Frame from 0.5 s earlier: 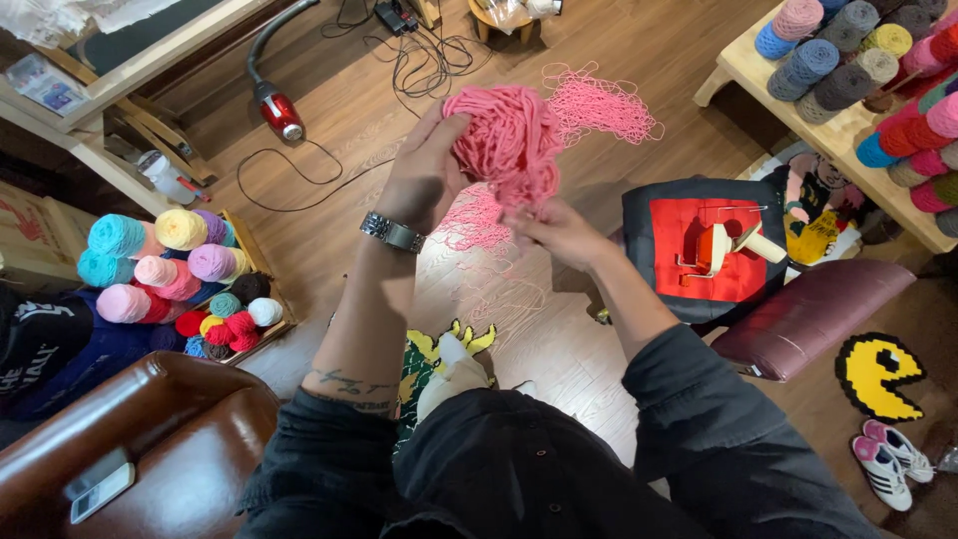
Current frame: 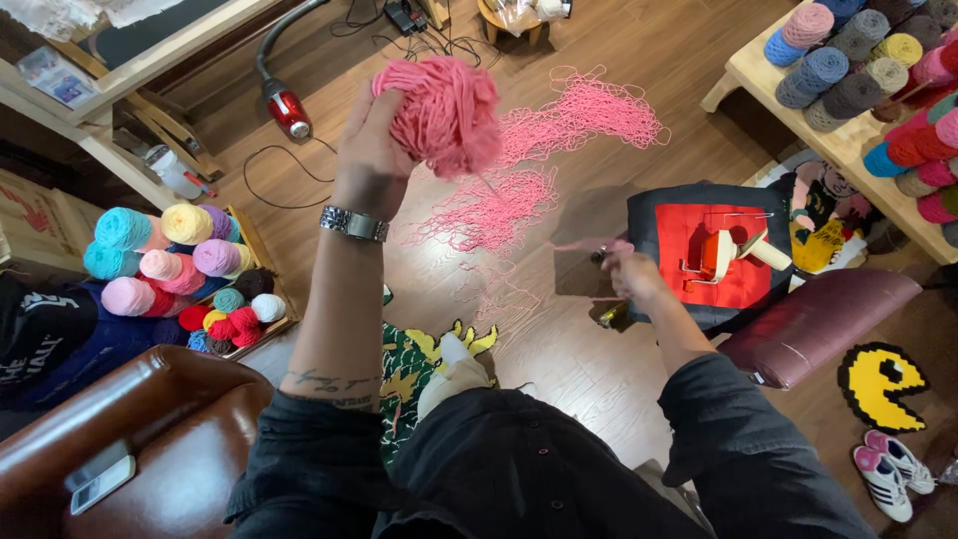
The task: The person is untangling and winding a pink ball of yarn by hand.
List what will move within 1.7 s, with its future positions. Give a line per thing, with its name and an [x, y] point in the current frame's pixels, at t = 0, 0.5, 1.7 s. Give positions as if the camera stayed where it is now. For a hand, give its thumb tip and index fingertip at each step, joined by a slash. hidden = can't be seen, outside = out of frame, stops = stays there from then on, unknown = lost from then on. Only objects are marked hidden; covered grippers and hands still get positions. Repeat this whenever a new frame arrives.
pink ball of yarn: [440, 114] [483, 122] [440, 114]
left hand: [402, 90]/[414, 76] [444, 97]/[456, 82] [401, 94]/[414, 96]
right hand: [614, 248]/[604, 270] [506, 228]/[492, 214] [627, 197]/[613, 208]

